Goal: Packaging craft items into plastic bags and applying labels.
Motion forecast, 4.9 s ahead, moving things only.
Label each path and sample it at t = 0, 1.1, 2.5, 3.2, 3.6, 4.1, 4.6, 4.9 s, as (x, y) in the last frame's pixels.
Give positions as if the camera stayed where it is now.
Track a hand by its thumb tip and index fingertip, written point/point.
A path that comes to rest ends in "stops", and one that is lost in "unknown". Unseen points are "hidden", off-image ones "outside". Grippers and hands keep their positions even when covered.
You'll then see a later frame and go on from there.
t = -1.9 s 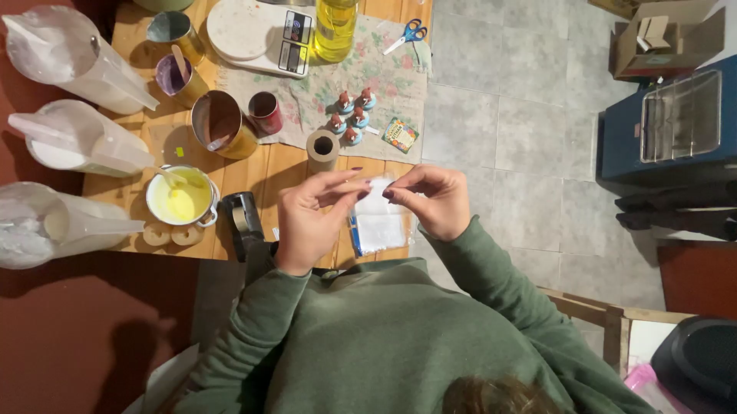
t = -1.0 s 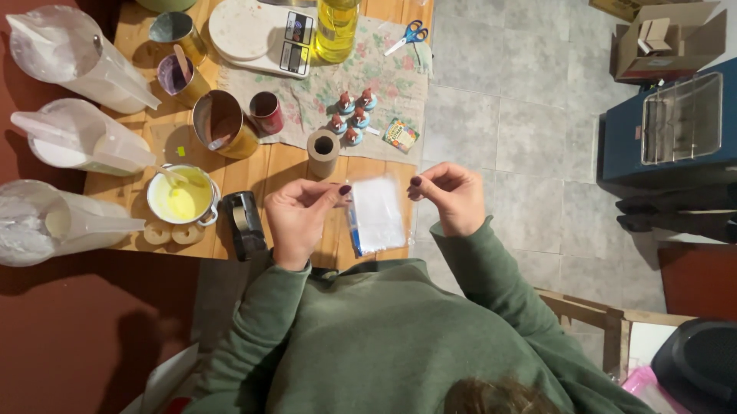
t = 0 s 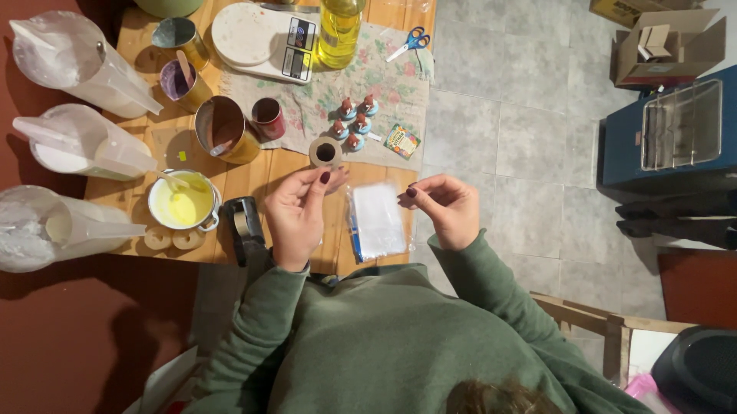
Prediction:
clear plastic bag: (371, 190) (374, 187) (371, 194) (355, 161) (356, 164) (350, 160) (323, 189) (359, 203)
left hand: (324, 176)/(329, 172) (321, 175)/(332, 168) (356, 187)/(353, 163) (312, 191)/(308, 187) (314, 193)/(310, 188) (301, 183)/(299, 178) (302, 169)/(324, 159) (339, 181)/(356, 172)
right hand: (414, 192)/(413, 189) (419, 187)/(423, 184) (400, 176)/(397, 170) (413, 155)/(411, 152) (399, 162)/(404, 156) (394, 170)/(399, 164) (404, 168)/(392, 167) (389, 171)/(381, 177)

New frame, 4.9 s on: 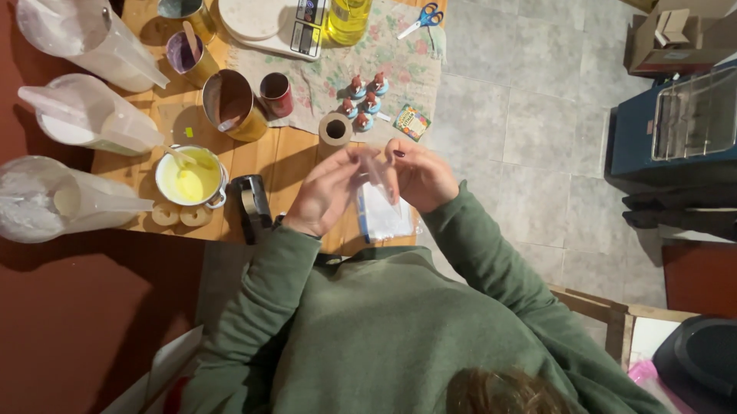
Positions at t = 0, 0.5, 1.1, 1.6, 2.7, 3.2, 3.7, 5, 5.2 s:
clear plastic bag: (371, 184) (365, 199) (336, 168) (342, 165) (343, 151) (346, 157) (343, 150) (345, 158) (346, 158)
tan cylindrical craft piece with dark centre: (335, 131) (335, 131) (335, 131) (335, 131) (340, 139) (344, 146) (339, 140) (344, 151) (345, 151)
left hand: (350, 160)/(368, 152) (349, 177)/(358, 174) (325, 149)/(326, 144) (322, 148)/(320, 142) (327, 163)/(323, 136) (342, 167)/(330, 144) (314, 165)/(317, 153) (322, 168)/(327, 162) (322, 171)/(327, 166)
right hand: (403, 152)/(394, 157) (388, 153)/(382, 157) (357, 136)/(355, 132) (361, 135)/(352, 128) (355, 146)/(352, 137) (355, 172)/(351, 137) (374, 160)/(367, 152) (362, 155)/(357, 156) (360, 158)/(355, 162)

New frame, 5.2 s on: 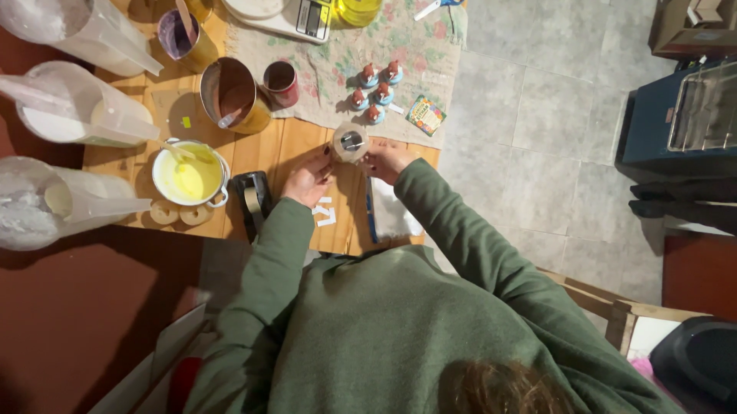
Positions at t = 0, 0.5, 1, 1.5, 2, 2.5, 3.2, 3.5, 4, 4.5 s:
clear plastic bag: (350, 144) (349, 140) (331, 131) (340, 131) (343, 123) (352, 138) (357, 137) (357, 137) (357, 135) (356, 130)
tan cylindrical craft piece with dark centre: (350, 144) (349, 140) (331, 132) (340, 132) (342, 124) (352, 139) (355, 141) (356, 140) (355, 141) (355, 133)
left hand: (324, 157)/(329, 152) (326, 154)/(331, 153) (301, 139)/(299, 130) (326, 126)/(334, 118) (316, 127)/(314, 113) (341, 118)/(343, 106) (351, 113)/(354, 108) (346, 119)/(351, 108) (348, 112)/(353, 108) (338, 101)/(350, 101)
right hand: (364, 145)/(359, 149) (362, 145)/(360, 149) (348, 157)/(355, 145) (362, 144)/(362, 138) (385, 108)/(376, 92) (355, 122)/(354, 112) (372, 111)/(365, 121) (371, 113)/(366, 120) (371, 113)/(366, 119) (381, 116)/(365, 110)

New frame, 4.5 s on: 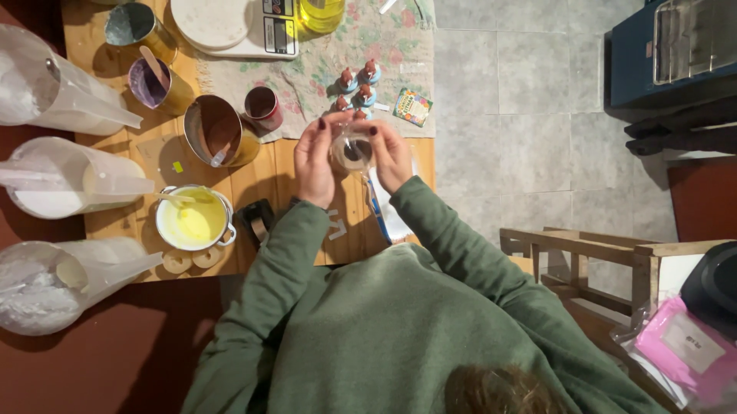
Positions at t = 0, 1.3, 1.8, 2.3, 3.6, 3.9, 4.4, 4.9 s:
clear plastic bag: (351, 148) (352, 150) (352, 149) (353, 150) (318, 156) stops
tan cylindrical craft piece with dark centre: (351, 152) (351, 150) (351, 149) (353, 151) (318, 156) stops
left hand: (329, 125)/(340, 122) (353, 171)/(353, 164) (356, 169)/(356, 163) (359, 176)/(332, 132) (250, 289)/(243, 273) (263, 269)/(258, 266) (267, 265)/(261, 259) (270, 262)/(261, 252)
right hand: (373, 130)/(356, 127) (369, 168)/(375, 164) (369, 168)/(370, 162) (360, 177)/(376, 117) (323, 245)/(318, 242) (284, 239)/(287, 239) (280, 232)/(286, 231) (300, 257)/(307, 258)

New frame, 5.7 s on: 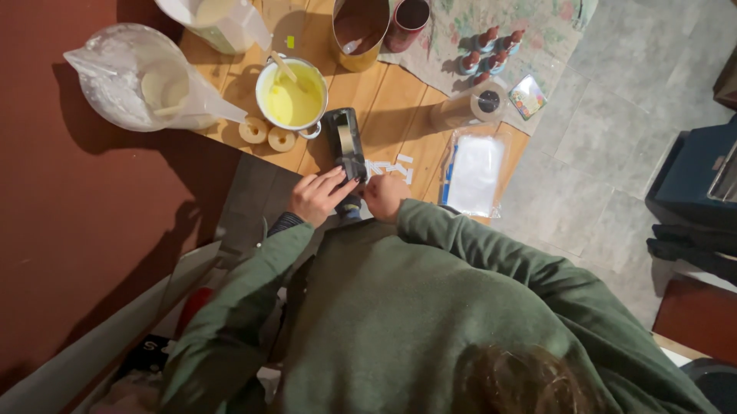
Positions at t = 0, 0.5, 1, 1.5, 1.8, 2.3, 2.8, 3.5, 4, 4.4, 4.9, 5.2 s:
left hand: (338, 191)/(353, 179) (339, 191)/(355, 178) (337, 187)/(352, 176) (349, 173)/(351, 164) (410, 143)/(415, 137) (467, 129)/(474, 122) (463, 123)/(459, 116) (470, 116)/(479, 96) (472, 113)/(476, 84) (469, 114)/(474, 92) stops
right hand: (364, 191)/(370, 194) (361, 190)/(364, 190) (361, 209)/(364, 209) (491, 152)/(488, 156) (502, 149)/(503, 152) (474, 139)/(506, 106) (481, 125)/(514, 88) (482, 103)/(522, 55) (484, 101)/(512, 52) (502, 100)/(515, 65) (482, 115)/(475, 117) (479, 114)/(473, 116)

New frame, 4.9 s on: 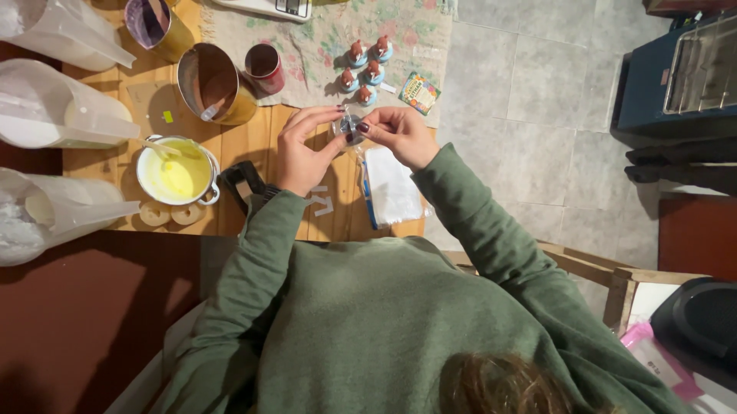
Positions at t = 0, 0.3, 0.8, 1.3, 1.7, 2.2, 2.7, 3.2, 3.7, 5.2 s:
clear plastic bag: (351, 127) (350, 128) (349, 129) (347, 128) (348, 128) (349, 128) (348, 127) (349, 132) (347, 136) (332, 139)
tan cylindrical craft piece with dark centre: (351, 129) (350, 130) (349, 130) (347, 130) (348, 129) (349, 129) (348, 128) (349, 133) (347, 137) (331, 141)
left hand: (345, 137)/(340, 114) (347, 137)/(341, 117) (334, 131)/(339, 117) (349, 141)/(338, 115) (350, 142)/(338, 110) (350, 142)/(336, 108) (350, 142)/(320, 93) (347, 146)/(346, 109) (353, 152)/(343, 114) (231, 247)/(216, 236)
right hand: (366, 129)/(362, 131) (364, 128)/(360, 131) (360, 128)/(359, 127) (355, 130)/(362, 123) (351, 125)/(359, 102) (348, 114)/(356, 108) (348, 108)/(351, 100) (368, 93)/(367, 76) (367, 149)/(352, 131) (291, 202)/(299, 192)

